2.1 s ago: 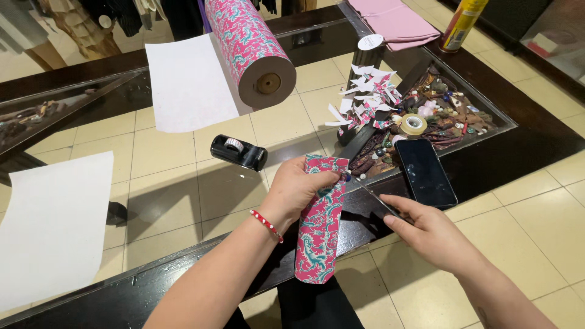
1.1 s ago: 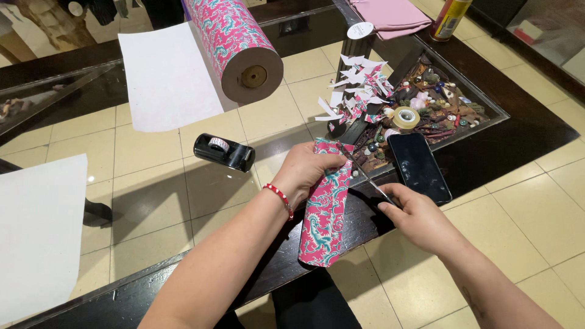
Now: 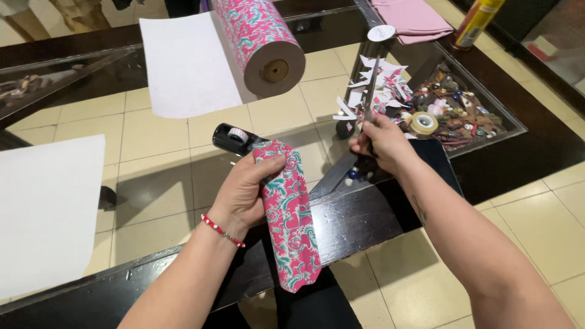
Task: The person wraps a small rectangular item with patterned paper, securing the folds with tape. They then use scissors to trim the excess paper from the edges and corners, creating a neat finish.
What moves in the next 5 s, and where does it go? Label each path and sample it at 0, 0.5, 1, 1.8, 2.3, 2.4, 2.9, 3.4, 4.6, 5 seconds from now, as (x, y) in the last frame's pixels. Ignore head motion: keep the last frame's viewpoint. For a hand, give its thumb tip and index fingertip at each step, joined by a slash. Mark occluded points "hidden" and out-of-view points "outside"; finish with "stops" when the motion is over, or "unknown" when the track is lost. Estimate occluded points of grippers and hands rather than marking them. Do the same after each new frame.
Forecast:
pink patterned paper pouch: (289, 216) (264, 217) (240, 222) (201, 247) (200, 246) (203, 245) (218, 262) (219, 268) (229, 262) (229, 262)
black-handled scissors: (368, 111) (302, 140) (272, 163) (296, 197) (333, 213) (335, 213) (355, 240) (357, 259) (348, 210) (341, 200)
left hand: (285, 163)/(284, 154) (229, 164)/(231, 163) (187, 206)/(215, 197) (227, 253)/(232, 220) (240, 247)/(228, 213) (242, 241)/(225, 211) (236, 239)/(205, 214) (234, 242)/(206, 225) (196, 247)/(201, 234) (199, 248)/(204, 232)
right hand: (364, 122)/(362, 120) (293, 168)/(301, 146) (255, 211)/(264, 179) (298, 220)/(295, 208) (338, 244)/(327, 230) (341, 244)/(328, 229) (366, 266)/(356, 244) (368, 285)/(362, 252) (372, 239)/(365, 201) (367, 229)/(358, 193)

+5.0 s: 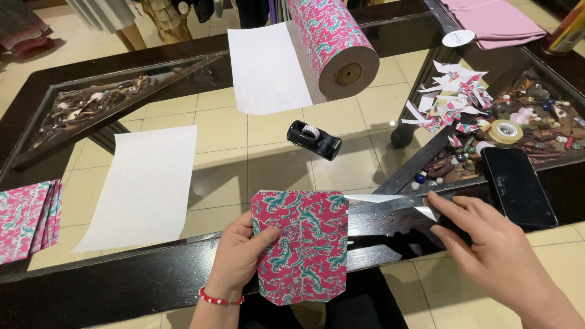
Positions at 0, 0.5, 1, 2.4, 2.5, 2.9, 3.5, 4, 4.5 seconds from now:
pink patterned paper pouch: (301, 246) (303, 247) (303, 247) (309, 249) (309, 249) (308, 250) (312, 250) stops
black-handled scissors: (413, 202) (413, 202) (411, 203) (400, 197) (400, 197) (396, 198) (394, 201) (396, 201) (389, 201)
left hand: (277, 229)/(280, 217) (279, 229)/(281, 218) (279, 229)/(283, 218) (288, 230)/(290, 214) (288, 229)/(290, 213) (289, 229)/(290, 212) (292, 228)/(293, 212) (298, 235)/(294, 221) (306, 236)/(292, 204)
right hand: (439, 233)/(433, 196) (439, 233)/(432, 197) (438, 234)/(430, 198) (425, 222)/(411, 188) (429, 219)/(412, 187) (422, 220)/(407, 189) (422, 220)/(406, 196) (425, 218)/(409, 198) (417, 219)/(401, 196)

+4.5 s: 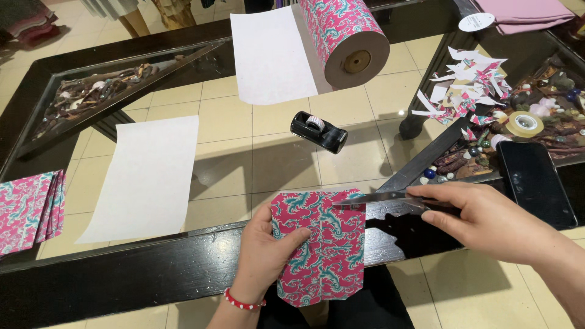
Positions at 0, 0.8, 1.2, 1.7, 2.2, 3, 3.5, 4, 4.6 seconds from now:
pink patterned paper pouch: (319, 246) (320, 245) (319, 245) (319, 246) (323, 247) (331, 247) (338, 245) (341, 242) (345, 242)
black-handled scissors: (398, 196) (396, 195) (393, 193) (400, 191) (385, 193) (385, 195) (381, 192) stops
left hand: (310, 231)/(296, 198) (310, 231)/(302, 209) (310, 231)/(302, 209) (310, 233)/(303, 211) (314, 235)/(307, 215) (320, 226)/(315, 213) (318, 216)/(320, 211) (315, 206)/(324, 205) (317, 206)/(328, 209)
right hand: (427, 216)/(410, 191) (425, 213)/(407, 189) (424, 212)/(406, 186) (431, 209)/(413, 182) (417, 211)/(396, 184) (416, 212)/(399, 191) (414, 212)/(397, 186) (408, 204)/(391, 182) (403, 207)/(387, 184)

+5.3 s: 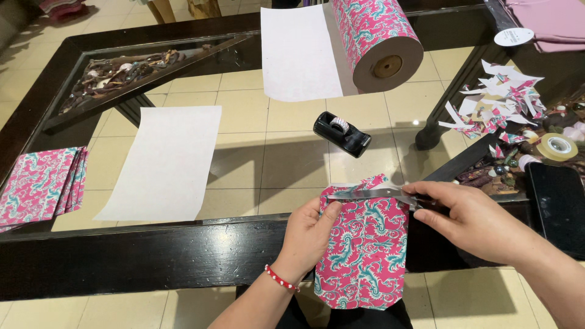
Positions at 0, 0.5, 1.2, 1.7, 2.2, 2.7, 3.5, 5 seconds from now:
pink patterned paper pouch: (362, 247) (365, 248) (364, 247) (362, 249) (361, 249) (359, 249) (361, 250) (258, 240)
black-handled scissors: (393, 193) (392, 193) (389, 192) (391, 195) (391, 193) (391, 190) (386, 190) (442, 188)
left hand: (338, 204)/(345, 212) (342, 206)/(349, 213) (342, 203)/(350, 211) (338, 203)/(350, 199) (337, 206)/(346, 194) (335, 205)/(339, 184) (336, 205)/(340, 188) (213, 211)/(217, 202)

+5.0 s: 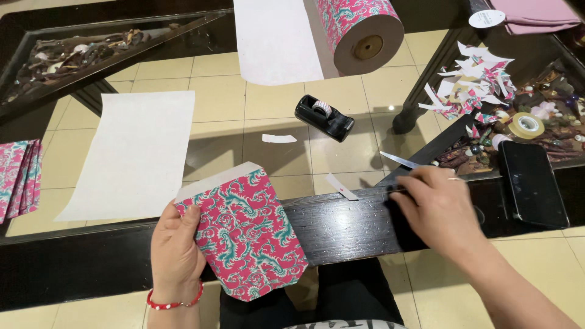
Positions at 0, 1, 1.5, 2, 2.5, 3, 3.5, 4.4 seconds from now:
pink patterned paper pouch: (244, 233) (250, 245) (251, 244) (250, 236) (282, 241) (301, 250) (300, 256) (300, 225)
black-handled scissors: (425, 170) (434, 178) stops
white paper offcut: (279, 138) (263, 151) (457, 91) hidden hidden hidden hidden hidden
white and pink paper strip: (342, 186) (272, 147) (462, 91) hidden hidden hidden hidden hidden
left hand: (194, 206)/(197, 195) (206, 217)/(212, 203) (212, 212)/(217, 201) (213, 207)/(212, 207) (244, 203)/(248, 202) (273, 210)/(270, 194) (277, 212)/(277, 205) (313, 229)/(304, 193)
right hand: (395, 193)/(399, 180) (282, 151)/(282, 152) (458, 98)/(463, 95) (452, 111)/(447, 124) (402, 100)/(399, 105) (323, 203)/(325, 197) (327, 207)/(329, 204) (345, 192)/(350, 190)

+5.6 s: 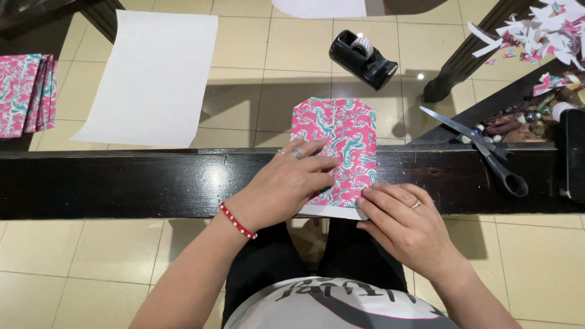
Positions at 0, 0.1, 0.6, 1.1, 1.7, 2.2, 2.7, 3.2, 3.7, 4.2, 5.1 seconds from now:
left hand: (323, 186)/(328, 185) (324, 182)/(327, 182) (305, 218)/(309, 205) (300, 208)/(297, 206) (293, 200)/(287, 207) (294, 203)/(282, 211) (281, 198)/(279, 195) (301, 200)/(287, 202) (302, 201)/(284, 203) (305, 201)/(289, 205) (314, 231)/(310, 212)
right hand: (358, 220)/(359, 201) (356, 218)/(356, 204) (354, 216)/(354, 210) (360, 214)/(361, 211) (357, 208)/(364, 210) (358, 208)/(366, 212) (358, 208)/(364, 210) (357, 208)/(367, 212) (373, 212)/(378, 216) (340, 230)/(327, 219) (316, 226)/(310, 210)

